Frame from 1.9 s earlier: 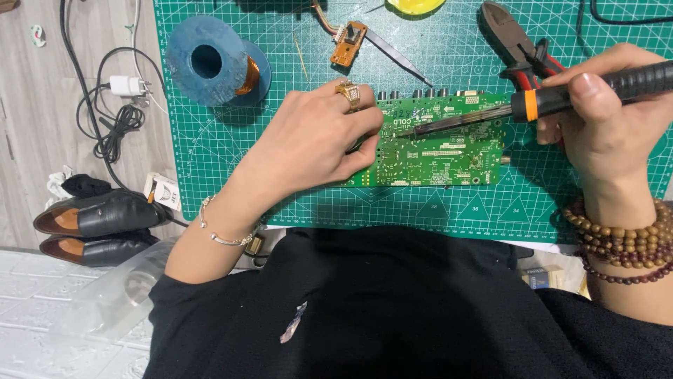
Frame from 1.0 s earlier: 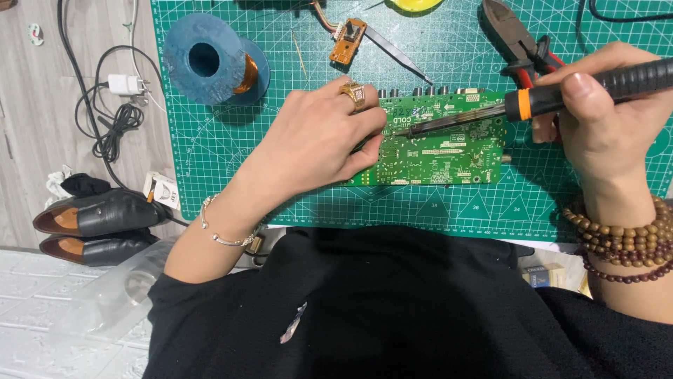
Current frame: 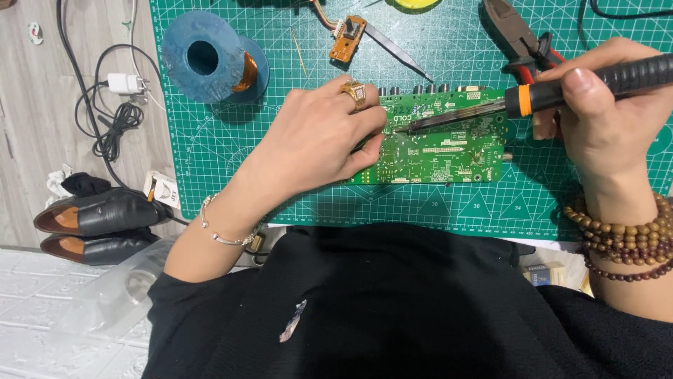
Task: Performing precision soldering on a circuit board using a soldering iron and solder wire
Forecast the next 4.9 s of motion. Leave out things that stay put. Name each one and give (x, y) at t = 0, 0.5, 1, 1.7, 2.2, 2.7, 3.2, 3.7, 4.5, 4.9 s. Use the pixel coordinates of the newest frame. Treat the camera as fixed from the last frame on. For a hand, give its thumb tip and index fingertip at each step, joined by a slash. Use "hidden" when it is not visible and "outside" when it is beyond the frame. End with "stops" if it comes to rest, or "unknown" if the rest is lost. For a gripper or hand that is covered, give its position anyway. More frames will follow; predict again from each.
black and orange soldering iron: (525, 101) (525, 102) (526, 102) (524, 103) (523, 103) (523, 104) (527, 104) (551, 87) (525, 95) (524, 96)
left hand: (375, 129)/(368, 125) (377, 130)/(367, 125) (376, 130)/(366, 125) (377, 129)/(368, 124) (378, 129)/(368, 127) (380, 126)/(367, 125) (382, 124)/(372, 121) (362, 98)/(351, 100) (352, 79)/(343, 74) (353, 80)/(345, 72)
right hand: (570, 74)/(556, 78) (569, 75)/(558, 79) (570, 77)/(558, 78) (570, 76)/(556, 79) (568, 78)/(557, 79) (568, 79)/(555, 80) (574, 78)/(560, 78) (611, 48)/(591, 64) (565, 63)/(558, 73) (564, 65)/(555, 72)

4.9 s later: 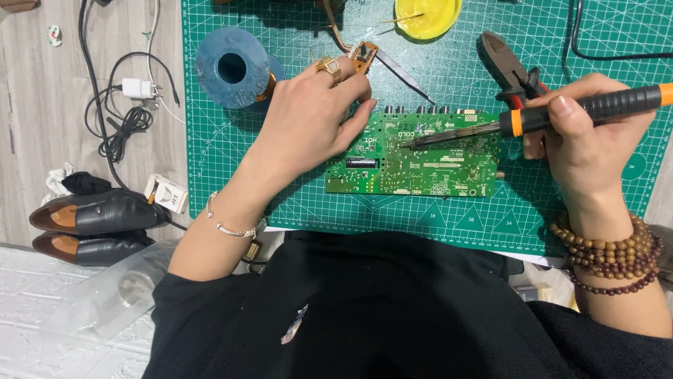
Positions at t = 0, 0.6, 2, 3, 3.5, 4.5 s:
black and orange soldering iron: (516, 122) (517, 122) (516, 126) (518, 128) (521, 129) (583, 95)
right hand: (551, 98)/(543, 103) (552, 97)/(544, 103) (550, 102)/(542, 107) (553, 104)/(543, 110) (558, 104)/(547, 110) (642, 64)/(615, 85)

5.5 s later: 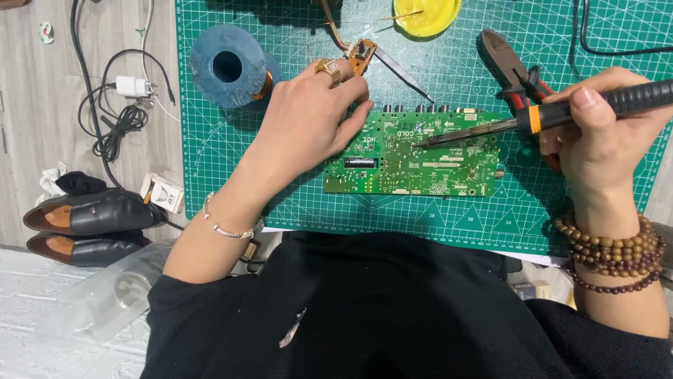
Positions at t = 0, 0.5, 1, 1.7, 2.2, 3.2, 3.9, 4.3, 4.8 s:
black and orange soldering iron: (534, 119) (535, 119) (537, 120) (536, 123) (538, 122) (543, 123) (538, 129) (544, 126) (611, 48)
right hand: (577, 87)/(566, 101) (579, 90)/(567, 102) (582, 89)/(567, 103) (582, 92)/(567, 103) (583, 93)/(566, 103) (592, 101)/(575, 105) (584, 107)/(568, 112) (591, 104)/(574, 106) (670, 43)/(643, 40)

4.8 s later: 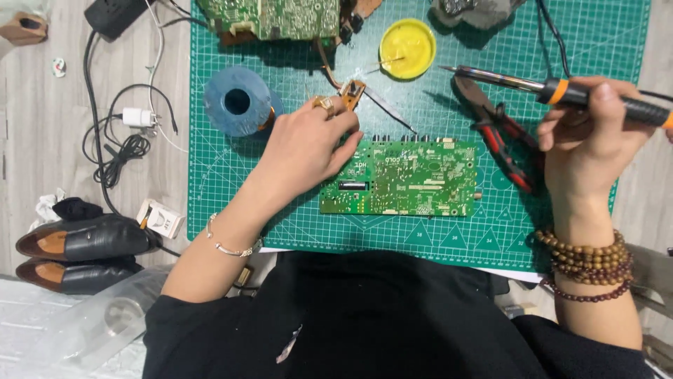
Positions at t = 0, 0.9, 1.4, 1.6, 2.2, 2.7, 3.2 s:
black and orange soldering iron: (558, 92) (556, 38) (646, 13) (638, 17) (605, 23) (584, 31) (583, 44)
left hand: (355, 131)/(348, 125) (356, 122)/(350, 113) (355, 122)/(349, 113) (356, 120)/(347, 113) (360, 118)/(349, 117) (358, 116)/(350, 116) (361, 123)/(354, 119)
right hand: (602, 88)/(584, 85) (566, 56)/(579, 26) outside outside/(666, 5) (667, 34)/(599, 43) (642, 45)/(556, 63) (536, 113)/(525, 109)

